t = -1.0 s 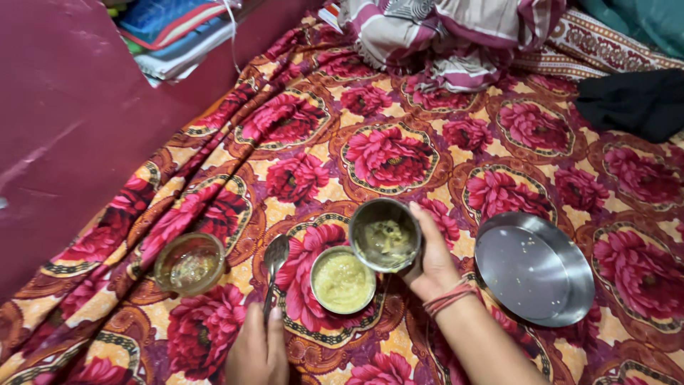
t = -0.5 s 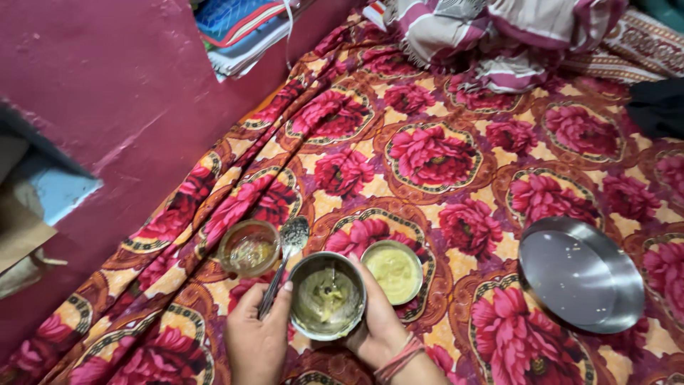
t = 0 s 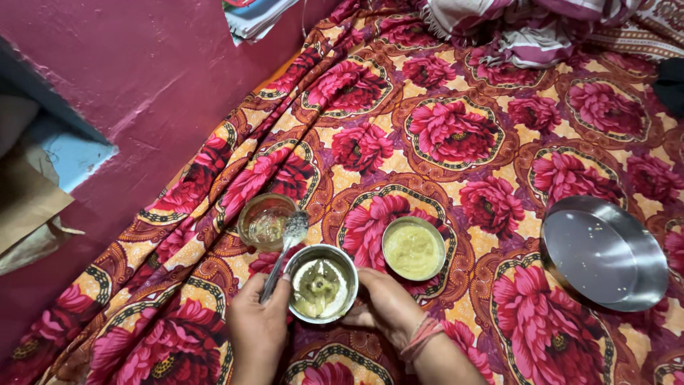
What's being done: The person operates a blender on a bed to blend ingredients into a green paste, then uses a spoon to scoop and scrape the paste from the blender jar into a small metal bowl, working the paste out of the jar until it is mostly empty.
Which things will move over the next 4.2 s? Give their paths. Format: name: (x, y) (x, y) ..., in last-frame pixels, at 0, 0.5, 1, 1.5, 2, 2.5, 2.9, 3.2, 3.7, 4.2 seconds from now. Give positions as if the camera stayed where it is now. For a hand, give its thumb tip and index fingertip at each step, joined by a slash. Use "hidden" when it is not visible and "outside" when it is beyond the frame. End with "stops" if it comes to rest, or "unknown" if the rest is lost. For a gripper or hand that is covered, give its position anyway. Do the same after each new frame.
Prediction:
steel blender jar: (320, 284) (321, 282) (323, 282) (320, 284) (322, 291) (318, 294) (312, 238) (316, 228) (323, 229) (323, 229)
metal spoon: (284, 252) (272, 292) (289, 292) (289, 292) (289, 292) (289, 292) (277, 216) (278, 206) (284, 211) (328, 178)
clear plastic blender lid: (268, 221) (268, 221) (268, 221) (266, 218) (322, 285) (321, 283) (315, 228) (318, 221) (327, 222) (327, 222)
left hand: (286, 278)/(283, 293) (265, 303)/(260, 308) (241, 236)/(235, 246) (241, 234)/(245, 240) (297, 283)/(279, 292) (329, 338)/(288, 291) (322, 268)/(299, 227) (277, 210)/(269, 187) (278, 204)/(267, 195) (306, 193)/(296, 194)
right hand: (355, 269)/(334, 273) (364, 273)/(343, 281) (367, 276)/(339, 287) (363, 277)/(336, 296) (363, 281)/(335, 292) (358, 287)/(337, 284) (348, 252)/(338, 239) (344, 253)/(340, 235) (373, 253)/(370, 235) (451, 253)/(441, 245)

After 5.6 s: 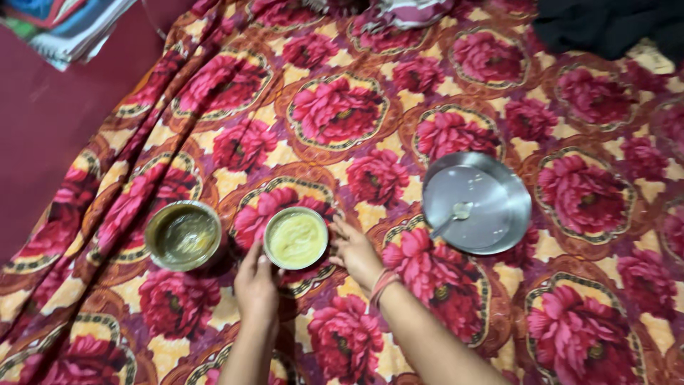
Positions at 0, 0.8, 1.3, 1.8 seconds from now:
steel blender jar: (189, 241) (193, 240) (200, 215) (200, 208)
clear plastic blender lid: (183, 235) (189, 232) (195, 206) (196, 200)
left hand: (266, 257)/(262, 241) (235, 255)/(179, 242) (239, 236)/(190, 221) (205, 273)/(181, 254)
right hand: (340, 247)/(335, 216) (329, 267)/(325, 217) (331, 263)/(336, 217) (454, 230)/(457, 193)

